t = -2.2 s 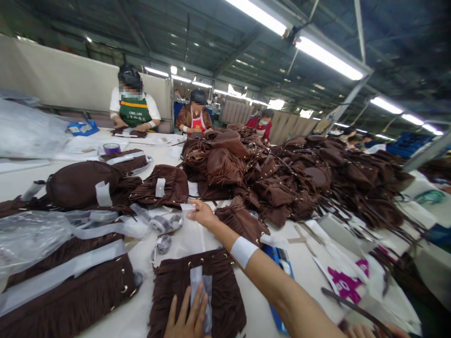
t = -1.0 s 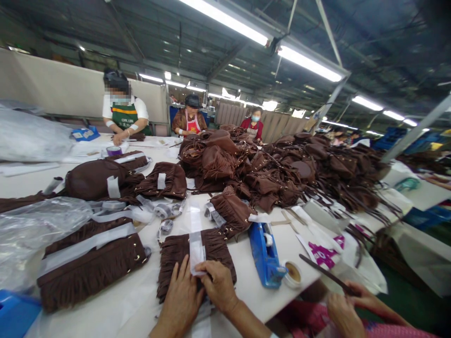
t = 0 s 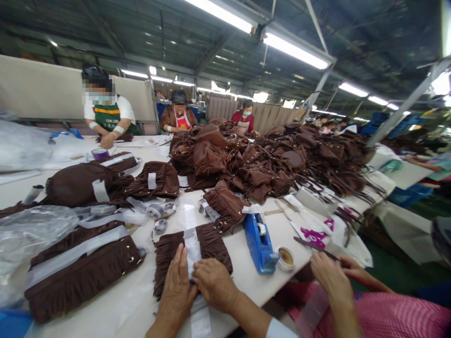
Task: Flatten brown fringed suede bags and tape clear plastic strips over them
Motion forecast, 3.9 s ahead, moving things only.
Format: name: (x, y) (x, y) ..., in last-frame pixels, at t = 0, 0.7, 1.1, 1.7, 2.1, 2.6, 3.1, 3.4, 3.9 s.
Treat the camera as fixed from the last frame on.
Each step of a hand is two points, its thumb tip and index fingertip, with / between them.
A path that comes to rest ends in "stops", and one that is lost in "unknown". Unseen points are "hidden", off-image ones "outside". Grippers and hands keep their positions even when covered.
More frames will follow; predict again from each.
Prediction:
left hand: (193, 277)/(187, 252) (192, 281)/(193, 267) (192, 285)/(195, 273) (192, 285)/(192, 266) (193, 285)/(192, 271) (193, 282)/(198, 264) (193, 278)/(197, 264) (190, 277)/(193, 258) (186, 273)/(191, 255)
right hand: (196, 282)/(191, 278) (196, 288)/(190, 277) (199, 291)/(191, 276) (201, 274)/(194, 275) (206, 256)/(202, 261) (204, 259)/(200, 264) (200, 275)/(193, 270) (199, 277)/(193, 270) (198, 283)/(193, 281)

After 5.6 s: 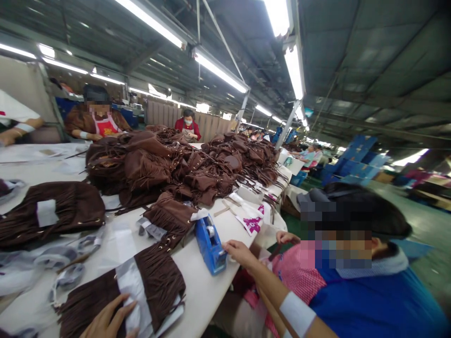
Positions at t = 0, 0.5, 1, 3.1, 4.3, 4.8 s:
brown fringed suede bag: hidden (122, 310) (127, 307) (112, 311) (111, 306) (117, 307)
translucent plastic strip: hidden (131, 297) (133, 296) (122, 295) (119, 292) (126, 293)

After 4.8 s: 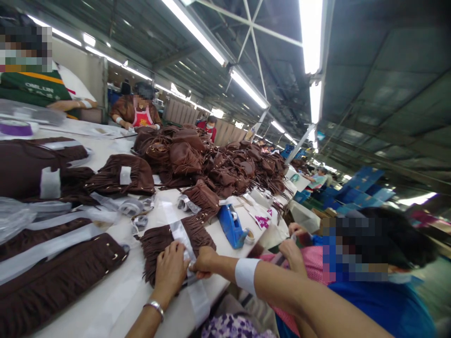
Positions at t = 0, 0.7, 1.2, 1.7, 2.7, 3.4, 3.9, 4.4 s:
brown fringed suede bag: (177, 247) (180, 246) (182, 246) (183, 250) (184, 248) (183, 252) (184, 245) (185, 226)
translucent plastic strip: (182, 239) (184, 241) (184, 241) (183, 248) (186, 246) (185, 250) (187, 242) (195, 223)
left hand: (184, 258)/(184, 250) (185, 258)/(186, 250) (186, 258)/(187, 248) (160, 251)/(150, 255) (168, 245)/(162, 247) (168, 246)/(160, 249) (175, 236)/(166, 242) (176, 226)/(179, 222)
right hand: (188, 270)/(194, 272) (203, 275)/(199, 265) (207, 268)/(202, 259) (203, 235)/(205, 234) (209, 237)/(203, 230) (216, 241)/(212, 240) (204, 239)/(200, 235) (196, 217)/(183, 215)

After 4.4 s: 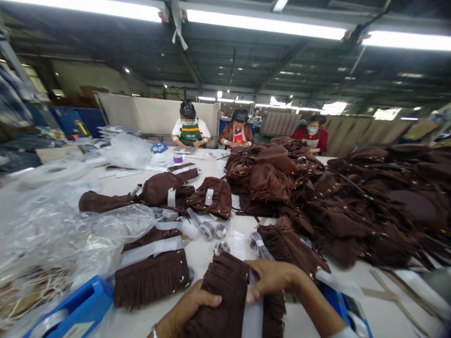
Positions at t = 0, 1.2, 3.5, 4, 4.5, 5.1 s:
brown fringed suede bag: (238, 300) (154, 263) (168, 225) stops
brown fringed suede bag: (211, 197) (211, 197) (211, 197) (211, 192) (216, 180) (212, 206)
translucent plastic strip: (253, 305) (151, 250) (168, 241) stops
left hand: (221, 301)/(232, 287) (118, 262)/(116, 256) unknown
right hand: (253, 304)/(240, 278) (164, 230)/(168, 233) (193, 225)/(193, 216) (222, 196)/(218, 193) (227, 171)/(222, 167) (225, 218)/(218, 207)

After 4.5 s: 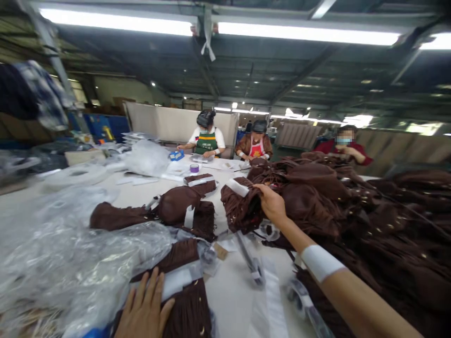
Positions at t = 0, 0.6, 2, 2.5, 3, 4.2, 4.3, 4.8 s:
brown fringed suede bag: (176, 293) (176, 293) (171, 294) (165, 308) (158, 321) stops
brown fringed suede bag: (242, 204) (236, 236) (242, 240) (242, 240) (242, 239) (259, 248) (272, 288) outside
translucent plastic strip: (178, 280) (178, 280) (161, 289) (160, 288) stops
left hand: (165, 307)/(164, 283) outside/(168, 302) unknown
right hand: (259, 195)/(252, 189) (255, 258)/(245, 241) (198, 326)/(200, 299) unknown

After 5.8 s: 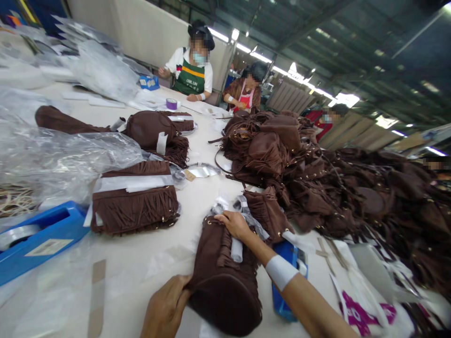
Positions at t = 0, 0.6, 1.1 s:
left hand: (190, 289)/(195, 278) (190, 292)/(203, 270) (180, 289)/(199, 273)
right hand: (217, 216)/(222, 224) (203, 222)/(216, 221) (201, 215)/(208, 221)

